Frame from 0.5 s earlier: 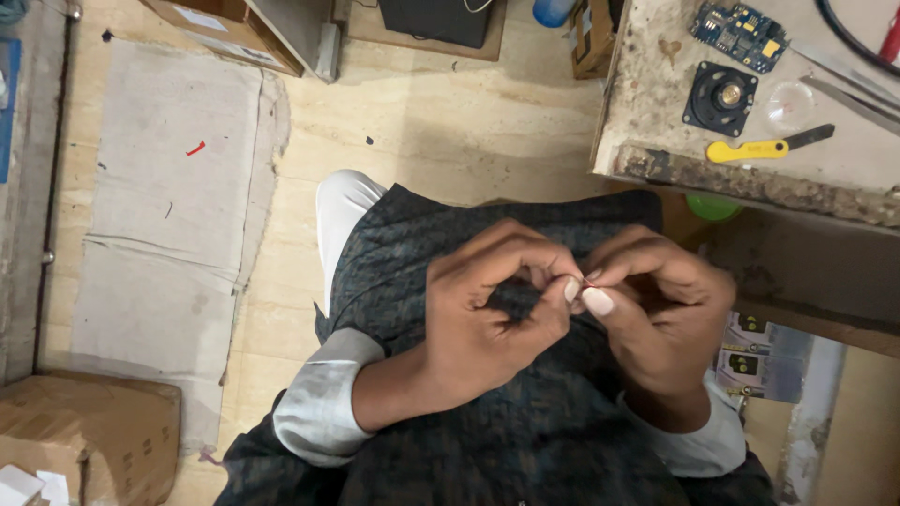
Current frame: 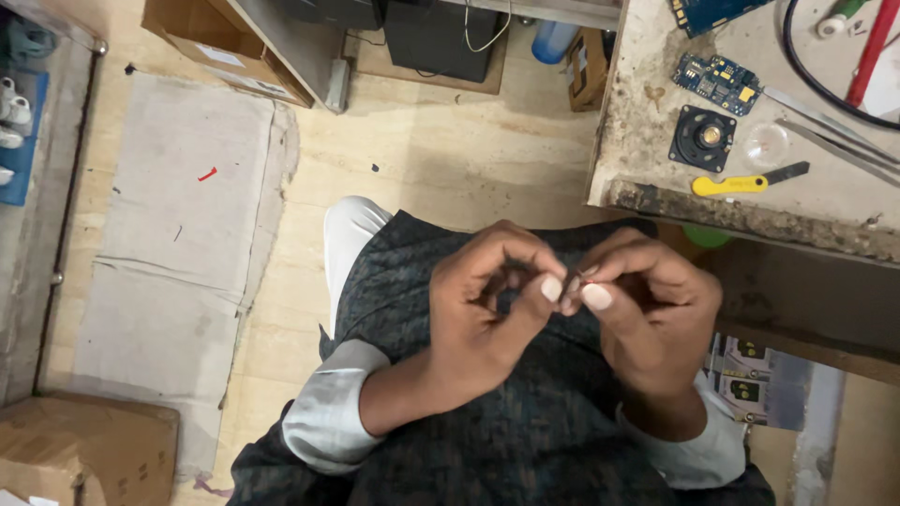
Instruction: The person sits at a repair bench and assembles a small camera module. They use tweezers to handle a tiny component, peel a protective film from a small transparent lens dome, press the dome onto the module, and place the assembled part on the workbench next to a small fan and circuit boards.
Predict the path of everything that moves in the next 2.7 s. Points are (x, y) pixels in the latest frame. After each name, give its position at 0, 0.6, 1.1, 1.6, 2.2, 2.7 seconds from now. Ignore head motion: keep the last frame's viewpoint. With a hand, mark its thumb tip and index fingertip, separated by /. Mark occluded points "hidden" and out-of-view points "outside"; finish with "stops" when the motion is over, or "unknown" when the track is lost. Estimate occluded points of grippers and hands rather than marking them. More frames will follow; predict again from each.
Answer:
transparent lens dome: (766, 145) (766, 145) (766, 145) (766, 145) (750, 157) (673, 149)
tiny thin component: (574, 280) (619, 230) hidden hidden hidden hidden
left hand: (556, 279)/(556, 269) (608, 228)/(613, 212) (661, 170)/(658, 159) (663, 154)/(657, 153) (657, 144)/(655, 145) (649, 140)/(659, 123)
right hand: (590, 286)/(594, 286) (615, 243)/(627, 231) (731, 152)/(739, 124) (742, 170)/(764, 133) (748, 152)/(767, 136) (679, 160)/(695, 141)

